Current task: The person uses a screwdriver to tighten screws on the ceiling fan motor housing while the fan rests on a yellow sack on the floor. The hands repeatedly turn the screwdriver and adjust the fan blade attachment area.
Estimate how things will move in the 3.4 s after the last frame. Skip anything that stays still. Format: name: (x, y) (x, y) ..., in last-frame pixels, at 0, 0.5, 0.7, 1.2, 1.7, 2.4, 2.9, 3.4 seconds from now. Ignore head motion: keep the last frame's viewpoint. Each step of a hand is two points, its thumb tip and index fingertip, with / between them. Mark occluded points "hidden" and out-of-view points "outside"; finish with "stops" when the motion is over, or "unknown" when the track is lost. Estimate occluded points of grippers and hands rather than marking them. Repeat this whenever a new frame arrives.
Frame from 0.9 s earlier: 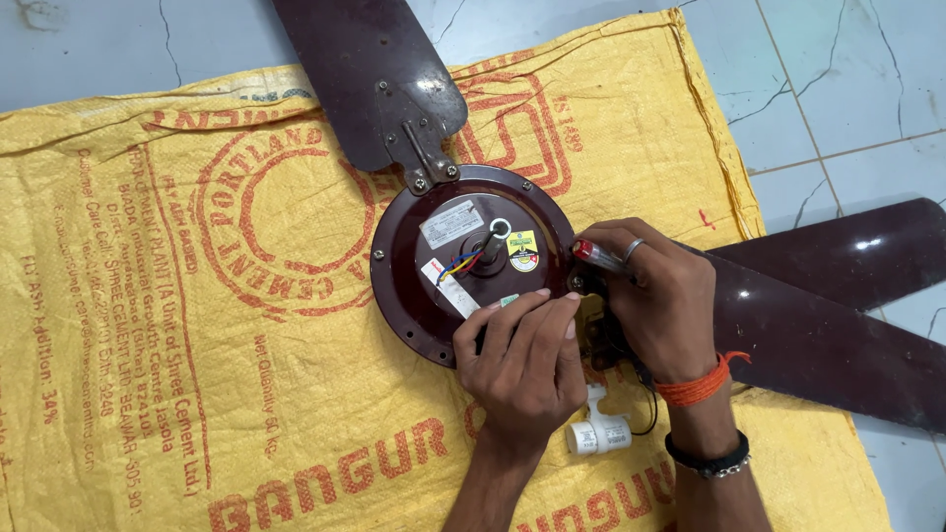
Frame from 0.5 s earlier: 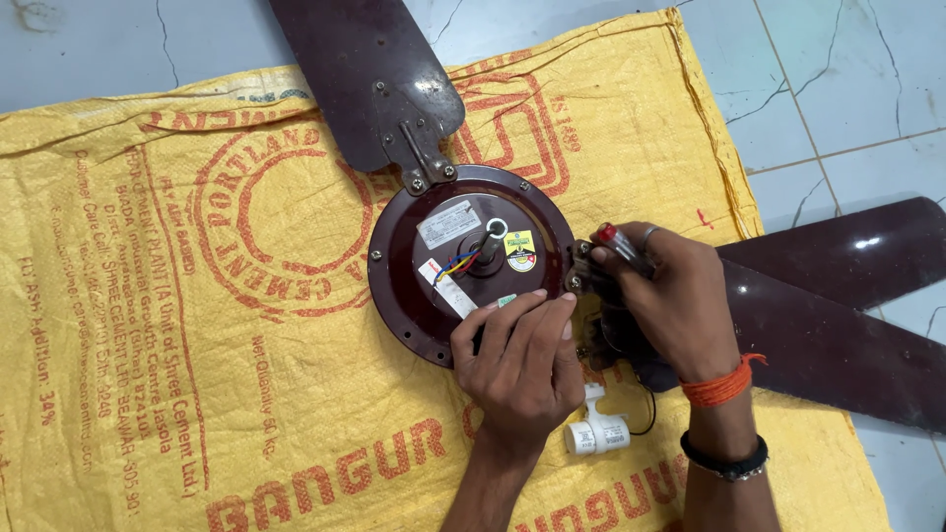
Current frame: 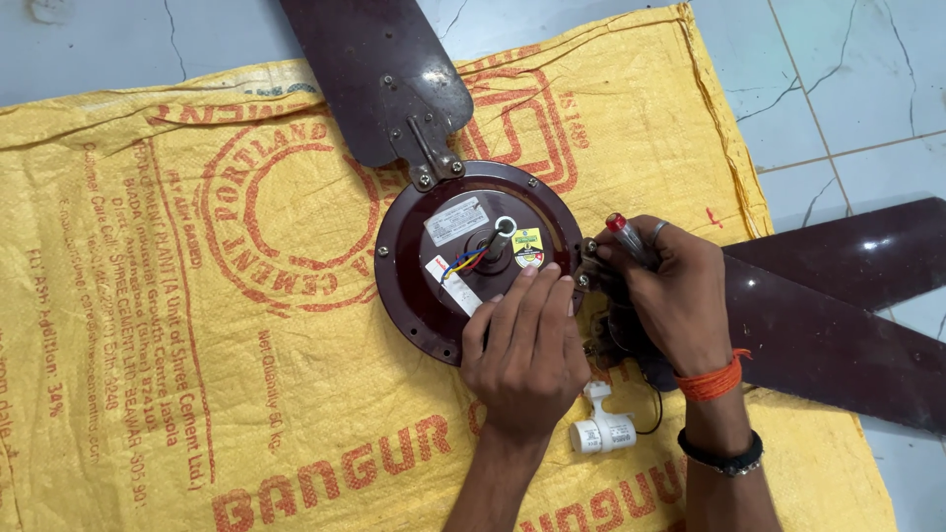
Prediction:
red-capped screwdriver: (631, 241) (627, 245) (628, 244) (610, 252) (610, 248) (609, 249) (603, 249) (582, 256)
maroon fan blade: (814, 337) (807, 337) (804, 335) (797, 330) (795, 324) (800, 323) (802, 321) (795, 313)
left hand: (554, 301)/(563, 277) (535, 302)/(547, 276) (531, 302)/(546, 276) (535, 299)/(546, 279) (545, 294)/(555, 280) (579, 292)/(567, 270) stops
right hand: (610, 249)/(612, 239) (602, 257)/(598, 248) (601, 258)/(596, 246) (601, 267)/(589, 252) (601, 257)/(594, 243) (602, 259)/(597, 246) (594, 265)/(599, 252) (601, 264)/(590, 244)

